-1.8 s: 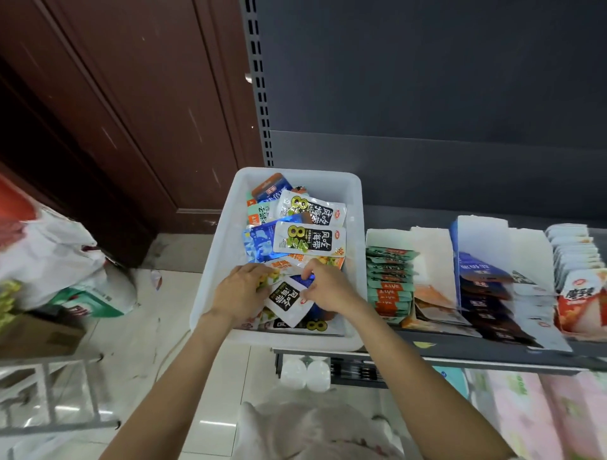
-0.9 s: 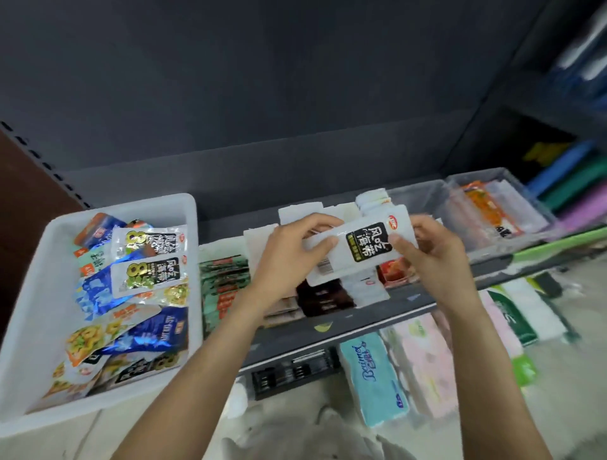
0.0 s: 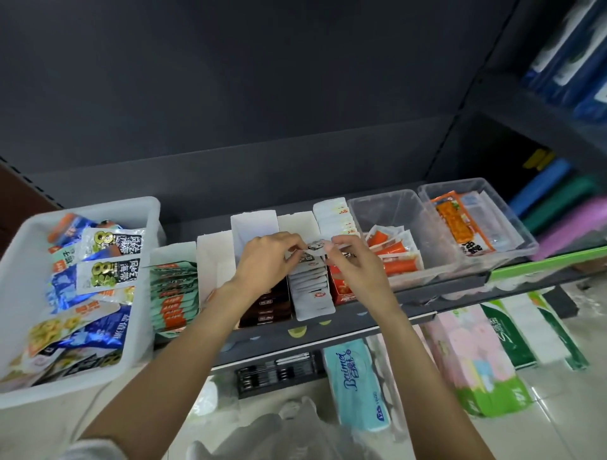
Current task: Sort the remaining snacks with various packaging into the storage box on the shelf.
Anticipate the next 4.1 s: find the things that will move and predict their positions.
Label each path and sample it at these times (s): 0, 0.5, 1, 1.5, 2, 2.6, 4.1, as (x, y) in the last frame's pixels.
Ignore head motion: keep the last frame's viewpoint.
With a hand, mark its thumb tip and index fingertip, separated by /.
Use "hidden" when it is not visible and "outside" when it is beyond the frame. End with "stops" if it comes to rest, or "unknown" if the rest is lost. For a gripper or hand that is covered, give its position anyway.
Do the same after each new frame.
white seaweed snack packet: (316, 249) (302, 254) (297, 259) stops
blue snack packet: (102, 329) (102, 329) (102, 329) (92, 335) (49, 308) (188, 262) (255, 257)
white seaweed snack packet: (110, 273) (110, 273) (110, 273) (110, 273) (110, 273) (110, 273) (102, 292)
left hand: (298, 251)/(302, 248) (292, 260)/(296, 244) (116, 311)/(117, 306) (71, 344)/(82, 314) (26, 304)/(33, 290) (141, 262)/(155, 250) (60, 307)/(73, 289)
right hand: (323, 244)/(328, 239) (316, 256)/(314, 247) (160, 281)/(147, 268) (100, 350)/(107, 313) (42, 282)/(56, 265) (207, 264)/(208, 263) (98, 291)/(89, 289)

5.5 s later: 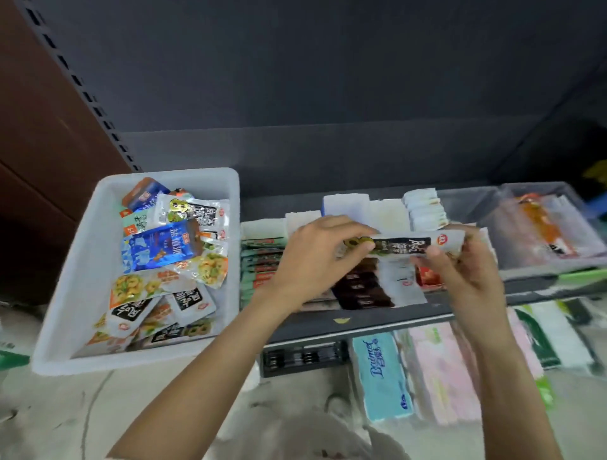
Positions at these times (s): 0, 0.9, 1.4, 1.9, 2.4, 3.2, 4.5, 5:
white seaweed snack packet: (130, 312) (130, 312) (130, 312) (139, 310) (145, 305) (114, 280) (401, 214) (390, 233)
orange and white snack packet: hidden hidden hidden hidden hidden (137, 274) (157, 269) (157, 269)
left hand: (369, 239)/(374, 232) (386, 249)/(373, 216) (218, 277)/(219, 267) (138, 321)/(132, 291) (138, 308)/(129, 292) (61, 245)/(85, 262) (387, 250)/(386, 247) (390, 241)/(379, 236)
right hand: (430, 246)/(432, 236) (408, 254)/(398, 247) (298, 275)/(284, 280) (155, 328)/(163, 301) (156, 342)/(160, 303) (124, 263)/(138, 273) (428, 217)/(413, 208) (413, 222)/(397, 210)

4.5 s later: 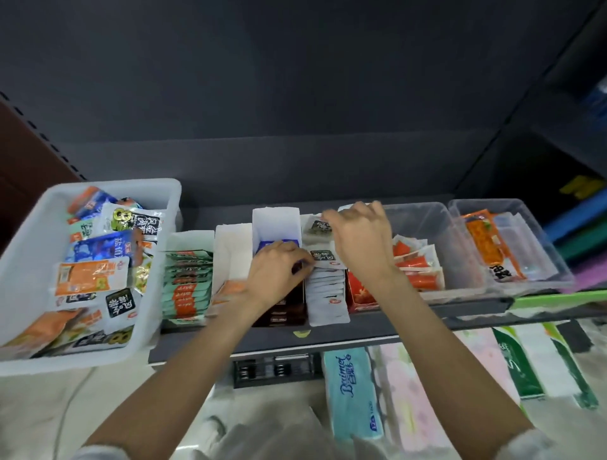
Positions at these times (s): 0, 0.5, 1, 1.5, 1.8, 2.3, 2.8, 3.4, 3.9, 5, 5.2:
white seaweed snack packet: (320, 230) (314, 248) (314, 248) hidden hidden hidden hidden hidden hidden hidden hidden
white seaweed snack packet: (120, 304) (120, 304) (120, 304) (101, 302) (93, 291) (67, 274) (285, 239) (322, 236) (312, 246) (294, 244) (294, 244)
blue snack packet: (106, 248) (106, 248) (106, 248) (106, 248) (106, 248) (106, 248) (106, 248) (106, 248) (106, 248) (119, 247) (116, 245)
orange and white snack packet: (92, 276) (92, 276) (92, 276) (92, 276) (69, 261) (63, 298) stops
left hand: (310, 266)/(310, 263) (300, 257)/(295, 252) (54, 298)/(51, 293) (82, 326)/(84, 293) (76, 310)/(70, 268) (50, 278)/(65, 266) (243, 258)/(258, 236) (313, 258)/(317, 250) (303, 267)/(307, 259) (107, 270)/(96, 236) (110, 265)/(98, 227)
right hand: (349, 234)/(334, 224) (330, 239)/(316, 226) (97, 282)/(87, 281) (96, 322)/(119, 289) (99, 301)/(113, 299) (85, 252)/(96, 264) (307, 254)/(315, 236) (342, 221)/(330, 216) (329, 249)/(314, 226) (128, 248)/(143, 231) (121, 242)/(129, 240)

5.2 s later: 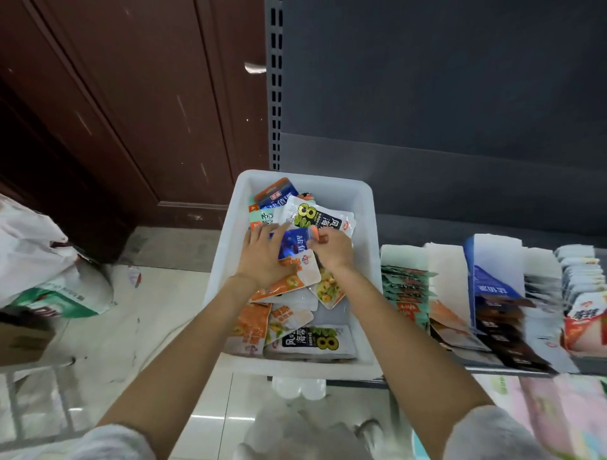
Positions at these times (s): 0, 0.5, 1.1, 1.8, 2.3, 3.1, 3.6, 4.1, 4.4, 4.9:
blue snack packet: (298, 241) (465, 266) (505, 289) (497, 284) stops
orange and white snack packet: (328, 287) (328, 287) (328, 287) (328, 287) (305, 262) (557, 291) (448, 311) stops
orange and white snack packet: (292, 276) (292, 276) (292, 276) (292, 276) (292, 276) (292, 276) (292, 276) (298, 304) (286, 297) (372, 272)
left hand: (298, 262)/(286, 221) (439, 236)/(436, 234) (483, 275)/(490, 268) (401, 259)/(396, 256) (296, 270)/(286, 254) (515, 291)/(516, 289) (448, 316)/(465, 306) (288, 285)/(281, 263) (279, 297)/(275, 262) (349, 290)/(355, 269)
right hand: (310, 240)/(314, 239) (477, 269)/(472, 262) (543, 289)/(526, 273) (473, 272)/(458, 255) (316, 278)/(324, 251) (586, 304)/outside (493, 332)/(472, 319) (340, 295)/(329, 285) (299, 317)/(303, 282) (409, 258)/(394, 254)

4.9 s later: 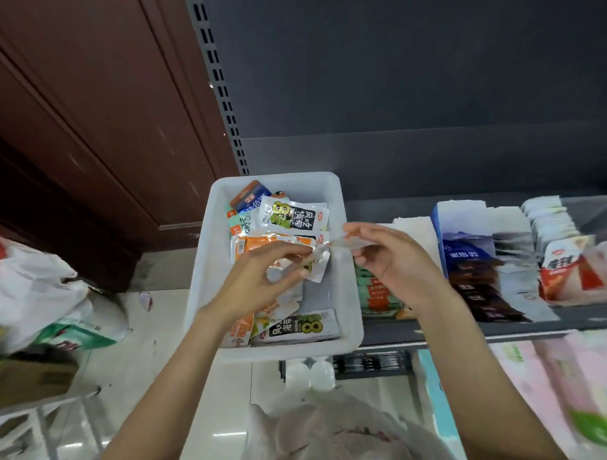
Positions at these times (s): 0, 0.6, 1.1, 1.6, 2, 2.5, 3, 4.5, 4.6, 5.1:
orange and white snack packet: (327, 249) (457, 263) (416, 268) (416, 268) (416, 268) (416, 268) (416, 268) hidden hidden hidden
orange and white snack packet: (238, 330) (238, 330) (238, 330) (238, 330) (244, 328) (306, 262) (503, 258) (415, 262) (415, 262) hidden
orange and white snack packet: (266, 247) (266, 247) (266, 247) (266, 247) (266, 247) (266, 247) (266, 247) (267, 256) (274, 256) (368, 252)
left hand: (307, 269)/(313, 250) (428, 264)/(425, 259) (391, 269)/(399, 261) (264, 308)/(254, 282) (259, 305)/(244, 304) (294, 244)/(299, 228) (415, 259)/(412, 236) (266, 292)/(263, 274) (268, 290)/(264, 274) (354, 249)/(357, 242)
right hand: (358, 231)/(342, 228) (492, 268)/(481, 260) (465, 290)/(447, 267) (280, 296)/(280, 278) (279, 308)/(279, 276) (347, 252)/(359, 217) (511, 265)/(511, 254) (288, 271)/(276, 250) (293, 269)/(284, 258) (394, 243)/(395, 220)

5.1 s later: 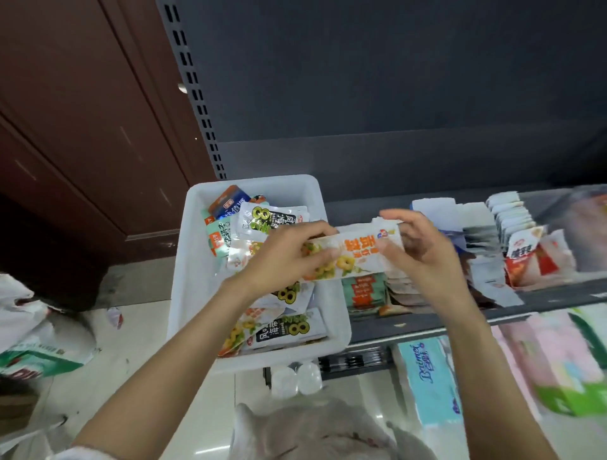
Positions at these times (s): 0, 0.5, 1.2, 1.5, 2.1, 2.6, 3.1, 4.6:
orange and white snack packet: (353, 251) (452, 253) (411, 259) (396, 261) (396, 261) hidden hidden hidden
orange and white snack packet: (243, 256) (243, 256) (243, 256) (260, 254) (259, 250) (394, 235) (395, 265) (397, 255)
left hand: (340, 249)/(343, 243) (435, 245)/(436, 243) (305, 258)/(307, 248) (271, 283)/(268, 260) (256, 244)/(256, 247) (398, 235)/(385, 229) (392, 273)/(404, 262) (242, 257)/(235, 234)
right hand: (378, 241)/(378, 220) (489, 262)/(474, 240) (379, 248)/(368, 234) (286, 250)/(276, 241) (278, 262)/(275, 252) (422, 227)/(440, 179) (438, 273)/(436, 264) (260, 268)/(255, 239)

